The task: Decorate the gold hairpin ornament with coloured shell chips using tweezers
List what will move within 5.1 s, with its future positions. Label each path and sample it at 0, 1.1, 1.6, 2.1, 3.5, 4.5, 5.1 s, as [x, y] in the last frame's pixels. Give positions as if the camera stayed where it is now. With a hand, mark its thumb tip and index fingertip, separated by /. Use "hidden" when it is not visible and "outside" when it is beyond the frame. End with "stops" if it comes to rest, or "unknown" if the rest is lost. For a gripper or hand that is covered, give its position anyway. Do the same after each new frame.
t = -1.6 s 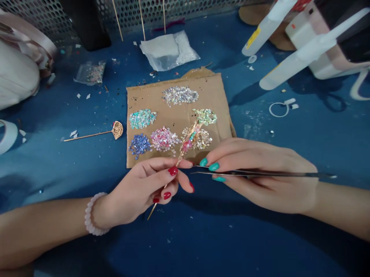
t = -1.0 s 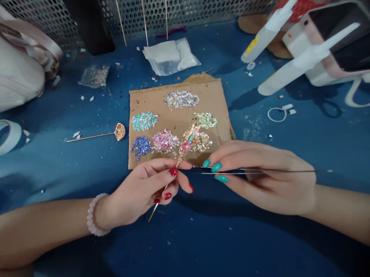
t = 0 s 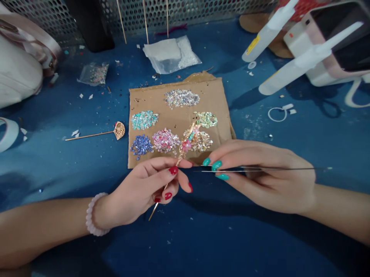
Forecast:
gold hairpin with shell-decorated floral ornament: [182, 155] [186, 159] [187, 159] stops
curved-tip metal tweezers: [261, 169] [270, 180] [272, 188] [267, 184] [276, 207] [276, 220] [271, 224]
left hand: [183, 171]/[192, 166] [188, 175]/[200, 166] [190, 175]/[202, 167] [190, 173]/[201, 163] [190, 174]/[199, 163] [192, 175]/[203, 167] [193, 175]/[202, 166]
right hand: [217, 169]/[215, 174] [220, 170]/[217, 182] [220, 171]/[219, 187] [218, 171]/[215, 185] [219, 177]/[217, 182] [219, 184]/[217, 189] [221, 185]/[218, 192]

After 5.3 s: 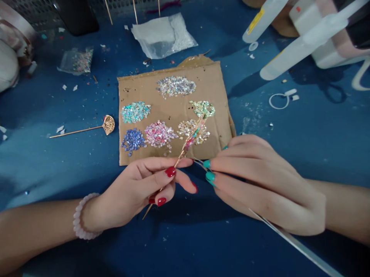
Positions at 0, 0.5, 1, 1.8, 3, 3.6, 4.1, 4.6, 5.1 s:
gold hairpin with shell-decorated floral ornament: [182, 155] [182, 156] [182, 157] [187, 164] [189, 165] [188, 163] [188, 163] [185, 161] [172, 152]
curved-tip metal tweezers: [271, 225] [264, 227] [245, 234] [234, 225] [237, 228] [268, 221] [265, 224] [265, 226] [292, 188]
left hand: [185, 175]/[197, 164] [186, 172]/[198, 162] [186, 173]/[199, 165] [188, 181]/[205, 169] [187, 183]/[204, 173] [187, 181]/[205, 172] [187, 179]/[203, 168] [184, 178]/[201, 171] [177, 170]/[187, 163]
right hand: [215, 183]/[212, 188] [218, 185]/[213, 191] [210, 189]/[207, 202] [208, 200]/[207, 207] [211, 198]/[208, 210] [213, 190]/[215, 194] [217, 189]/[222, 196] [218, 189]/[223, 197] [219, 164]/[219, 173]

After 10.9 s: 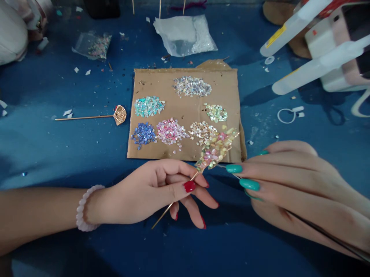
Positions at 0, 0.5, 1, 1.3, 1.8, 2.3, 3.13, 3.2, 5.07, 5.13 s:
curved-tip metal tweezers: [296, 216] [296, 219] [295, 220] [294, 217] [296, 202] [297, 210] [298, 208] [298, 208] hidden hidden
left hand: [198, 182]/[206, 188] [202, 186]/[205, 190] [207, 187]/[207, 189] [202, 187]/[205, 189] [196, 185]/[206, 188] [203, 186]/[205, 187] [200, 185]/[205, 188] [200, 186]/[205, 188] [203, 185]/[207, 190] [203, 185]/[207, 189]
right hand: [251, 194]/[235, 193] [251, 196]/[239, 200] [255, 191]/[241, 198] [251, 200]/[236, 202] [245, 187]/[240, 193] [253, 190]/[242, 201] stops

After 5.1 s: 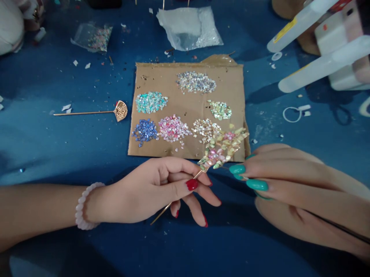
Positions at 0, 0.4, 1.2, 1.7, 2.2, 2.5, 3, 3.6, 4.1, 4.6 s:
gold hairpin with shell-decorated floral ornament: [204, 167] [204, 166] [203, 166] [204, 167] [199, 168] [182, 192] [178, 215] [195, 221] stops
curved-tip metal tweezers: hidden [303, 215] [303, 212] [303, 211] [296, 202] [291, 196] [245, 190] [240, 184] [238, 186] [244, 194]
left hand: [206, 184]/[210, 189] [206, 184]/[211, 188] [198, 181]/[208, 187] [197, 182]/[209, 189] [188, 179]/[196, 191] [166, 191]/[162, 203] [144, 202]/[144, 221] [168, 197]/[163, 211] [169, 195]/[163, 209] [165, 196]/[162, 212]

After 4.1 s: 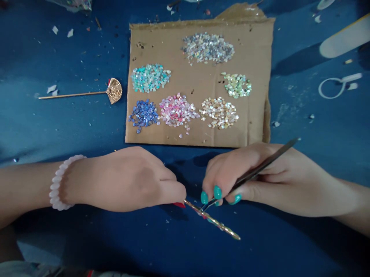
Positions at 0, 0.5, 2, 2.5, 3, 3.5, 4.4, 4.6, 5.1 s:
curved-tip metal tweezers: [252, 174] [258, 183] [257, 183] [256, 183] [256, 182] [257, 182] [253, 182] [254, 182] [259, 182]
left hand: [169, 182]/[163, 196] [164, 183]/[162, 199] [163, 191]/[160, 199] [161, 192]/[160, 199] [160, 189]/[159, 197] [156, 189]/[157, 198] [158, 190]/[158, 198] stops
right hand: [222, 199]/[222, 205] [217, 200]/[221, 213] [218, 199]/[220, 212] [218, 200]/[221, 212] [215, 199]/[217, 211] [216, 198]/[220, 212] [219, 202]/[220, 212] [219, 201]/[218, 212] [219, 195]/[221, 213]

